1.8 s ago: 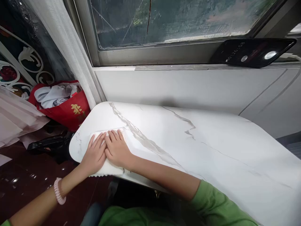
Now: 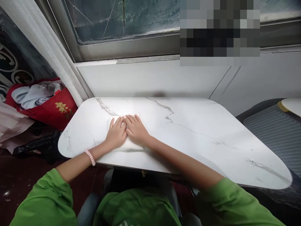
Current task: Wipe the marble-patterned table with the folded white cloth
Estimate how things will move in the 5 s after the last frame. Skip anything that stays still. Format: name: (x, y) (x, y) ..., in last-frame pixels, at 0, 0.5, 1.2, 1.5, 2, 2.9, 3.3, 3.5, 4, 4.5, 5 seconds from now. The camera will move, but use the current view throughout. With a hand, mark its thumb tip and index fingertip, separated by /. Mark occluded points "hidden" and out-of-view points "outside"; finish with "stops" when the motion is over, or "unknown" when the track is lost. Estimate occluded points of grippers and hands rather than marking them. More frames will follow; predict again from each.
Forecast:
folded white cloth: (126, 134) (139, 146) (143, 103) (144, 103) (159, 127) (175, 117) (173, 105) (175, 106) (228, 157) (238, 147) (208, 108)
left hand: (125, 129)/(129, 120) (140, 140)/(143, 130) (144, 97)/(147, 95) (145, 98)/(148, 95) (162, 123)/(162, 114) (178, 111)/(179, 106) (176, 98)/(176, 94) (180, 100)/(178, 96) (242, 156)/(235, 139) (254, 144)/(249, 130) (214, 103)/(213, 97)
right hand: (127, 128)/(123, 120) (141, 137)/(135, 128) (146, 97)/(142, 96) (147, 98)/(143, 97) (164, 121)/(156, 115) (180, 110)/(172, 106) (176, 98)/(169, 96) (179, 100)/(171, 97) (237, 150)/(220, 137) (251, 141)/(233, 126) (213, 102)/(203, 97)

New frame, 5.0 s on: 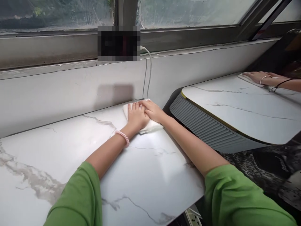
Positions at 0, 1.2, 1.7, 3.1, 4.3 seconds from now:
folded white cloth: (142, 117) (162, 180) (147, 150) (127, 167) (97, 127)
left hand: (145, 111)/(143, 105) (167, 176)/(165, 156) (149, 145)/(150, 132) (128, 160)/(130, 143) (96, 122)/(99, 114)
right hand: (144, 110)/(136, 107) (170, 172)/(154, 155) (150, 142)/(139, 133) (131, 158)/(122, 143) (98, 121)/(93, 117)

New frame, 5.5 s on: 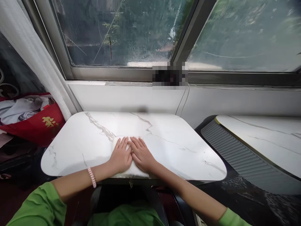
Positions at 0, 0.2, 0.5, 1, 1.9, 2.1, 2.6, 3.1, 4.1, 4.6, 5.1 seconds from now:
folded white cloth: (130, 158) (122, 143) (117, 124) (117, 131) (108, 141) (104, 126) (107, 121) (102, 150) (85, 122) (84, 123) (70, 153)
left hand: (131, 152)/(133, 142) (122, 139)/(125, 131) (116, 121)/(119, 117) (117, 126)/(119, 122) (108, 135)/(112, 130) (104, 122)/(108, 119) (105, 117)/(109, 115) (101, 145)/(104, 138) (84, 119)/(90, 116) (82, 119)/(87, 116) (67, 148)/(74, 139)
right hand: (132, 151)/(127, 142) (125, 138)/(121, 130) (118, 121)/(116, 116) (119, 125)/(115, 121) (110, 135)/(108, 128) (106, 122)/(103, 118) (107, 117)/(105, 114) (104, 145)/(100, 137) (85, 119)/(84, 115) (82, 119)/(83, 115) (68, 148)/(68, 139)

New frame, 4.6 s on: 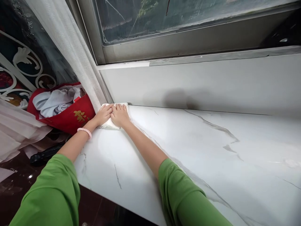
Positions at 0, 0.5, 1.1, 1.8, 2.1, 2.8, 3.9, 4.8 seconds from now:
folded white cloth: (114, 117) (99, 155) (99, 146) (120, 115) (121, 136) (138, 159) (164, 145) (199, 157)
left hand: (112, 112)/(117, 108) (96, 148)/(103, 138) (97, 141)/(104, 131) (120, 111)/(125, 107) (119, 130)/(123, 122) (135, 150)/(142, 137) (164, 138)/(165, 129) (206, 151)/(206, 136)
right hand: (112, 113)/(112, 107) (96, 150)/(96, 137) (99, 141)/(97, 130) (121, 110)/(119, 106) (121, 130)/(118, 122) (137, 151)/(133, 139) (169, 138)/(161, 130) (209, 147)/(193, 137)

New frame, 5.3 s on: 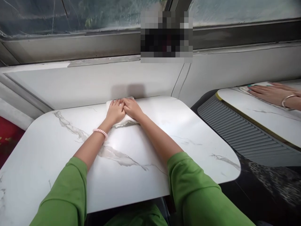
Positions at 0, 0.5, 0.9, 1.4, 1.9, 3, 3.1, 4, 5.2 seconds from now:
folded white cloth: (122, 113) (125, 118) (134, 141) (149, 166) (151, 160) (177, 142) (195, 154) (175, 114) (197, 165)
left hand: (123, 108)/(124, 102) (125, 114)/(126, 107) (135, 136)/(134, 125) (154, 162)/(150, 145) (157, 156)/(155, 139) (186, 139)/(182, 125) (208, 153)/(201, 137) (182, 108)/(181, 101) (207, 164)/(204, 144)
right hand: (125, 106)/(120, 106) (127, 112)/(120, 110) (137, 133)/(127, 128) (154, 158)/(141, 146) (157, 152)/(145, 140) (185, 136)/(173, 128) (203, 148)/(190, 140) (181, 106)/(173, 103) (206, 158)/(194, 139)

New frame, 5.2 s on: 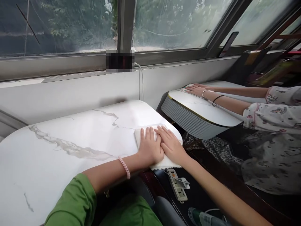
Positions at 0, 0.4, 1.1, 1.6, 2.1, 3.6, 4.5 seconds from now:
folded white cloth: (157, 148) (149, 141) (130, 107) (133, 130) (135, 159) (121, 155) (100, 119)
left hand: (161, 145)/(159, 132) (153, 137)/(152, 126) (131, 103)/(131, 99) (135, 125)/(134, 117) (139, 154)/(137, 139) (123, 150)/(123, 137) (100, 115)/(101, 109)
right hand: (162, 141)/(153, 130) (153, 133)/(146, 125) (132, 102)/(128, 100) (136, 123)/(131, 117) (140, 150)/(131, 138) (123, 146)/(117, 135) (101, 113)/(98, 109)

